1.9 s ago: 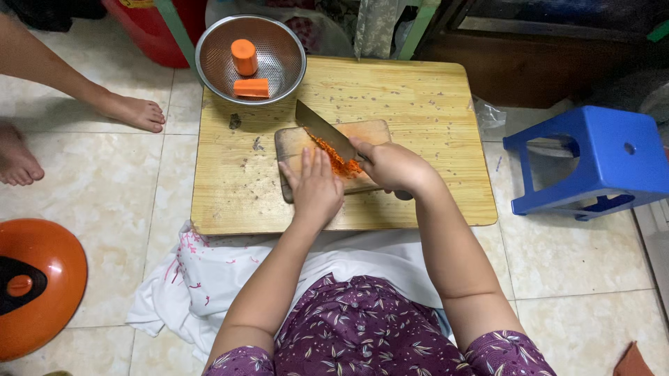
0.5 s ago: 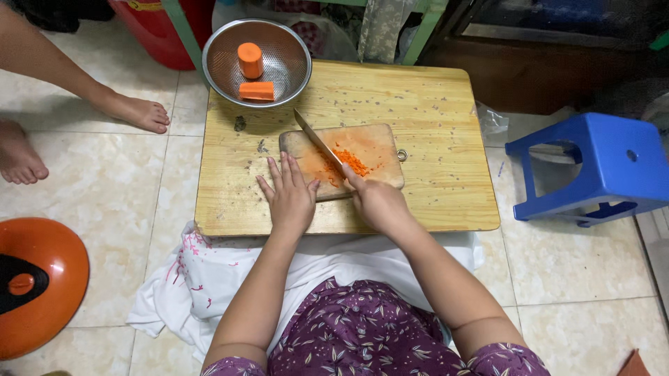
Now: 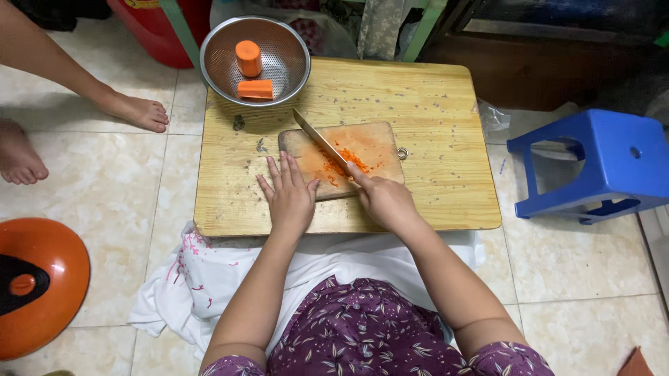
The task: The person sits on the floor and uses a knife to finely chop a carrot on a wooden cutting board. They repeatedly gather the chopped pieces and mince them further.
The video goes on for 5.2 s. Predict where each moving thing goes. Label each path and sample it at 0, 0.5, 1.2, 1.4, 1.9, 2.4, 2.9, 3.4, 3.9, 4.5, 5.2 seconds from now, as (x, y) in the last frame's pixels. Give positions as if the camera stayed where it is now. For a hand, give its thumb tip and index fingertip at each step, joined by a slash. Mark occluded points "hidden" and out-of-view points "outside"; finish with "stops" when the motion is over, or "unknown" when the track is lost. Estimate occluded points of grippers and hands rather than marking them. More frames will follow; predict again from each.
steel kitchen knife: (334, 157) (337, 156) (343, 155) (344, 156) (351, 155) (356, 154) (360, 152) (360, 147) (360, 143) (361, 138) (361, 133)
right hand: (361, 192)/(349, 165) (367, 193)/(353, 167) (380, 185)/(364, 163) (382, 190)/(365, 167) (391, 184)/(372, 162) (397, 177)/(376, 159) (388, 166)/(388, 159) (380, 158)/(389, 158) (383, 152)/(387, 150) (381, 143)/(385, 139) (384, 137)/(389, 135)

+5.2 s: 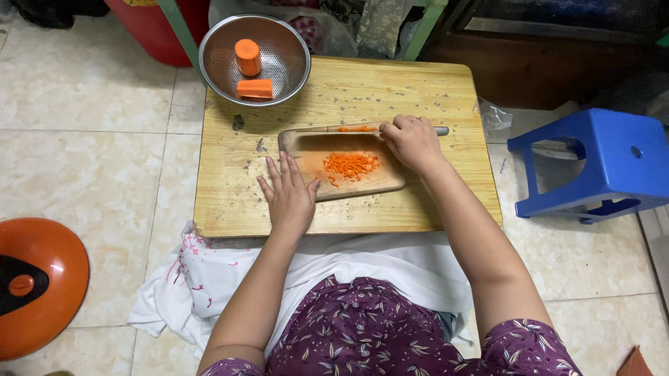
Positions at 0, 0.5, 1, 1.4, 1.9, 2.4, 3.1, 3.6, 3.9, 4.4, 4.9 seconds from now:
steel kitchen knife: (362, 133) (365, 142) (356, 146) (357, 145) (369, 154) (384, 150) (363, 173) (393, 175) (417, 179) (413, 193) (392, 186)
left hand: (320, 182)/(290, 159) (320, 181)/(291, 159) (340, 188)/(324, 159) (388, 199)/(373, 158) (375, 186)/(346, 148) (372, 183)/(331, 150) (358, 190)/(381, 158) (340, 190)/(356, 153) (336, 189)/(346, 152) (335, 162)/(336, 154) (327, 156)/(331, 146)
right hand: (384, 136)/(389, 134) (387, 146)/(389, 143) (383, 158)/(384, 153) (381, 157)/(382, 161) (394, 161)/(395, 167) (411, 165)/(410, 158) (389, 189)/(389, 171) (420, 194)/(419, 179) (446, 197)/(446, 183) (442, 208)/(438, 198) (422, 193)/(416, 185)

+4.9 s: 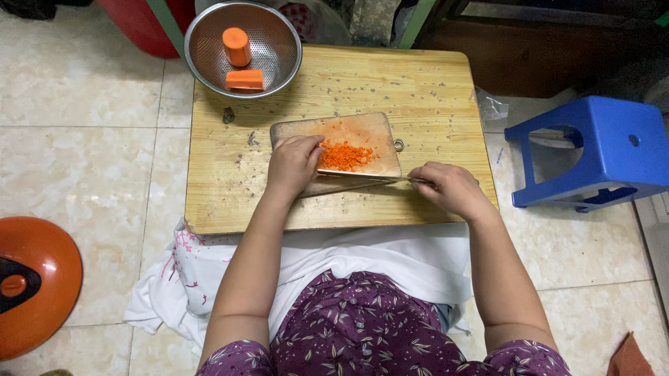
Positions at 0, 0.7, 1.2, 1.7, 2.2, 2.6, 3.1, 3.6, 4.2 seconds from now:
steel kitchen knife: (387, 179) (400, 146) (385, 152) (354, 148) (351, 141) (344, 146) (343, 142) (345, 144) (347, 146)
left hand: (320, 149)/(325, 139) (320, 157)/(327, 150) (317, 161)/(319, 153) (311, 164)/(313, 154) (307, 166)/(312, 156) (331, 186)/(290, 149) stops
right hand: (418, 186)/(411, 177) (421, 175)/(423, 161) (394, 185)/(401, 175) (369, 177)/(374, 167) (374, 156)/(369, 147) (364, 167)/(354, 148) (365, 168)/(354, 142) (370, 169)/(355, 144) (373, 169)/(357, 146)

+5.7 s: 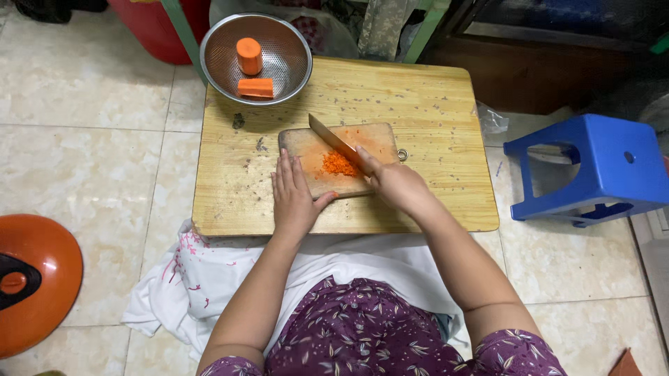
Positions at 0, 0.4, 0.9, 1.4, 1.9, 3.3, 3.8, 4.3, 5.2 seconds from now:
steel kitchen knife: (349, 153) (347, 153) (348, 152) (347, 154) (341, 155) (340, 152) (339, 154) stops
left hand: (338, 194)/(296, 158) (337, 194)/(296, 157) (337, 193)/(296, 158) (337, 195)/(296, 158) (336, 194)/(296, 157) (326, 170)/(331, 166) (338, 196)/(299, 157) stops
right hand: (374, 178)/(359, 153) (368, 177)/(357, 153) (373, 168)/(356, 151) (370, 173)/(358, 150) (372, 173)/(354, 152) (364, 169)/(350, 146) (366, 175)/(351, 152) (363, 182)/(346, 156) (358, 171)/(343, 148)

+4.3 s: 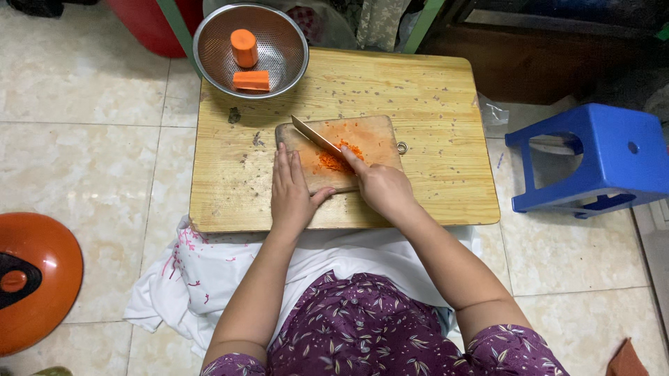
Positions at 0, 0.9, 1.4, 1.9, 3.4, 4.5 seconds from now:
steel kitchen knife: (333, 150) (333, 147) (329, 149) (325, 151) (359, 139) (353, 139)
right hand: (361, 176)/(344, 150) (357, 165)/(341, 141) (358, 170)/(338, 146) (354, 177)/(336, 149) (376, 144)/(378, 143) (367, 145)/(366, 140)

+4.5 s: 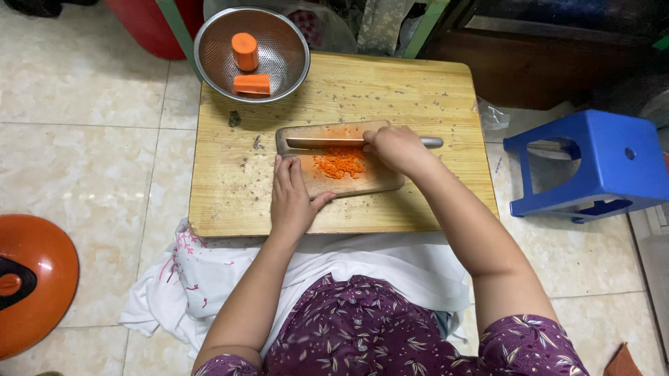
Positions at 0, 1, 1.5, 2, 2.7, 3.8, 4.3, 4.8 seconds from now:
steel kitchen knife: (353, 143) (362, 156) (361, 158) (355, 161) (353, 158) (363, 157) stops
left hand: (337, 196)/(298, 161) (334, 196)/(300, 169) (334, 198)/(302, 177) (334, 197)/(303, 179) (333, 198)/(303, 180) (332, 198)/(287, 157) stops
right hand: (368, 149)/(367, 145) (378, 165)/(380, 159) (375, 164)/(377, 161) (370, 171)/(370, 166) (366, 167)/(367, 163) (379, 162)/(381, 159) (379, 160)/(380, 157) (378, 157)/(378, 151)

